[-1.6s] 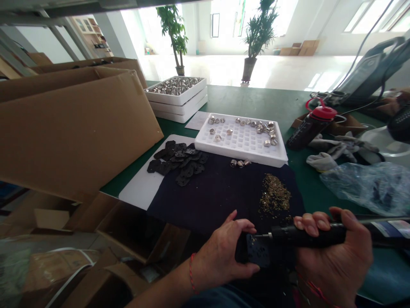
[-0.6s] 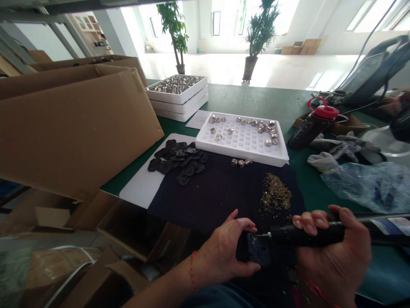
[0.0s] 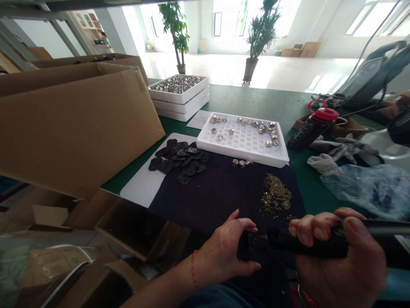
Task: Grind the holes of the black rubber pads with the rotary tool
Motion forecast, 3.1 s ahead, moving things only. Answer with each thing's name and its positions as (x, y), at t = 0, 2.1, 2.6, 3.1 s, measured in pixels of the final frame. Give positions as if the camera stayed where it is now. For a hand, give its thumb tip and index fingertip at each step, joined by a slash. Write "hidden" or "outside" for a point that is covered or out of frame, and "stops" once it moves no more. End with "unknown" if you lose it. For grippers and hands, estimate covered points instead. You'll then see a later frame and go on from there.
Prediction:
black square rubber pad: (256, 249) (148, 150) hidden hidden
left hand: (260, 272)/(257, 230) (154, 161)/(138, 134) (74, 73)/(79, 78) (239, 165)/(237, 161)

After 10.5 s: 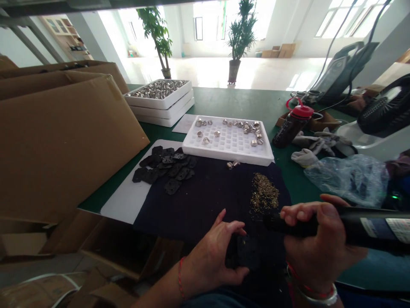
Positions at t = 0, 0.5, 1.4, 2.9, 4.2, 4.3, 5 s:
black rotary tool: (336, 226) (338, 238) (324, 235) (345, 245) (332, 268) (331, 268) (323, 267)
left hand: (244, 270)/(245, 227) (245, 270)/(248, 228) (247, 273)/(249, 235) stops
right hand: (313, 200)/(324, 198) (327, 208)/(327, 204) (319, 210)/(318, 205) (349, 228)/(366, 222) (336, 248)/(345, 248) (328, 245)/(339, 246) (281, 230)/(302, 246)

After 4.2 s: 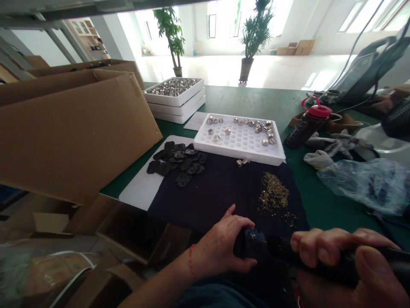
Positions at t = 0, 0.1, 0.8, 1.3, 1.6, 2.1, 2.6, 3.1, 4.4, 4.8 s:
black rotary tool: (343, 261) (342, 260) (334, 256) (339, 259) (360, 242) (361, 226) (357, 224) (349, 245) (340, 247) (345, 250)
left hand: (255, 267)/(255, 230) (255, 266)/(256, 230) (256, 267)/(256, 230) (257, 266)/(256, 230) (254, 264)/(256, 230) (253, 264)/(256, 230) (254, 264)/(256, 228) (256, 266)/(255, 227) (256, 266)/(255, 228) (256, 268)/(251, 237)
right hand: (349, 243)/(358, 244) (340, 239)/(352, 241) (293, 221)/(313, 237) (295, 225)/(313, 240) (365, 226)/(378, 220) (342, 203)/(350, 203) (342, 200)/(348, 204) (360, 226)/(356, 226) (337, 228)/(344, 225) (347, 232)/(358, 230)

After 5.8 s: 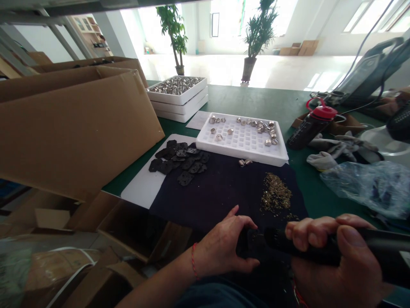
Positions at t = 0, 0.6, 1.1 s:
black rotary tool: (340, 249) (336, 243) (332, 240)
right hand: (331, 222)/(338, 224) (310, 212)/(323, 219) (295, 209)/(313, 216)

